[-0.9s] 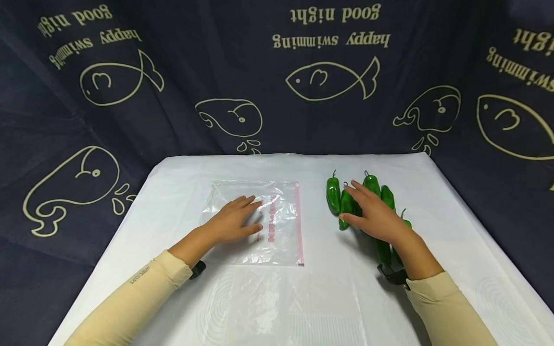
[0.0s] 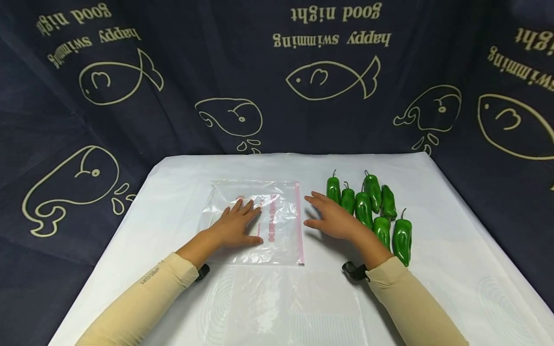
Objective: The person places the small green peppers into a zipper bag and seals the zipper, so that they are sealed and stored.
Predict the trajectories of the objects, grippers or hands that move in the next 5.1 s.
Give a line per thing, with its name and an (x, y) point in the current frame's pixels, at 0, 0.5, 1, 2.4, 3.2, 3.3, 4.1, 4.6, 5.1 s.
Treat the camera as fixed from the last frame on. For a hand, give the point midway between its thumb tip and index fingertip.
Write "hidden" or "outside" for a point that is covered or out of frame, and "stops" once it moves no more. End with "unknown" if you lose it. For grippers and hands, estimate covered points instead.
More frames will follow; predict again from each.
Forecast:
right hand: (306, 210) (301, 211) (301, 208) (297, 215) (299, 221) stops

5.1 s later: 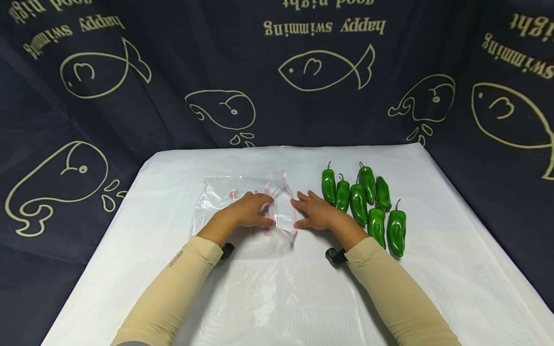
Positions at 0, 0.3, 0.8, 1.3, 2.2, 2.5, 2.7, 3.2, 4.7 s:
left hand: (274, 214) (269, 217) (268, 213) (267, 211) (255, 205) (251, 205) (247, 206) (248, 206) (250, 201)

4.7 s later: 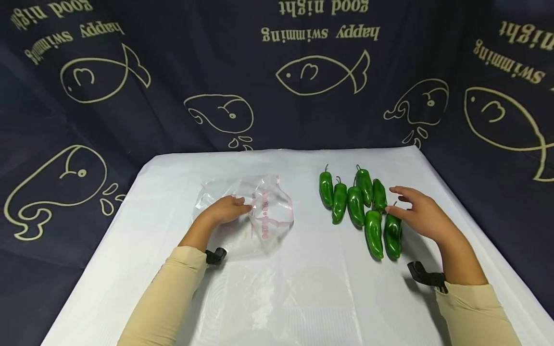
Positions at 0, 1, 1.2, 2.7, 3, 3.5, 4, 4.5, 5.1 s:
small green pepper: (393, 235) (393, 234) (393, 234) (391, 224) (384, 213) (361, 205) (335, 200) (316, 198) (296, 194)
right hand: (390, 198) (394, 213) (393, 216) (390, 204) (385, 194) (361, 186) (335, 182) (315, 179) (295, 176)

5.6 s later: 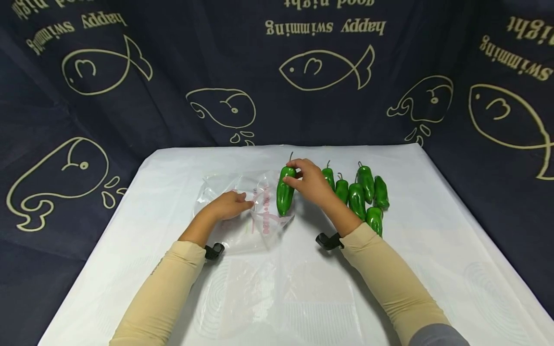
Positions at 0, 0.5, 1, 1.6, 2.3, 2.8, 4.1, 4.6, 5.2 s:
small green pepper: (285, 190) (281, 197) (279, 205) (271, 213) (268, 217) stops
right hand: (286, 173) (280, 181) (278, 189) (279, 198) (275, 203) (278, 202) (327, 183) (357, 190) (370, 204)

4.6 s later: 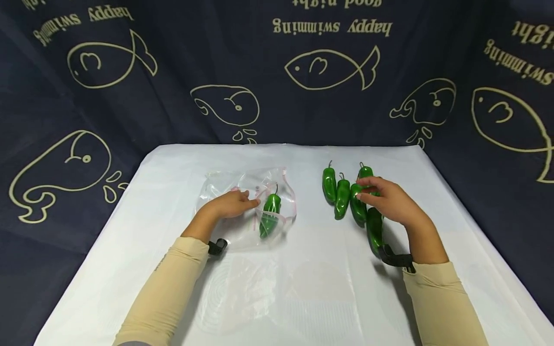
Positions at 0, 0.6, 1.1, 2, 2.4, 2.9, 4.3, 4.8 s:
right hand: (360, 189) (372, 203) (374, 210) stops

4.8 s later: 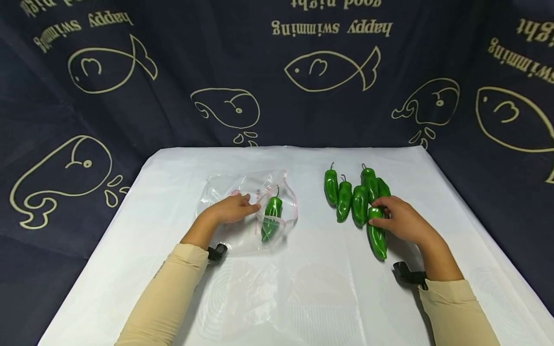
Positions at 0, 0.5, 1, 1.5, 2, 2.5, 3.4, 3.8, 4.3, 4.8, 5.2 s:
small green pepper: (377, 234) (374, 227) (366, 220) (353, 212) (338, 204) (321, 197) (296, 191) (291, 196) (289, 203) (287, 206) (285, 211)
right hand: (373, 215) (371, 209) (363, 202) (350, 196) (335, 187) (318, 180) (295, 175) (289, 181) (288, 188) (286, 192) (283, 195)

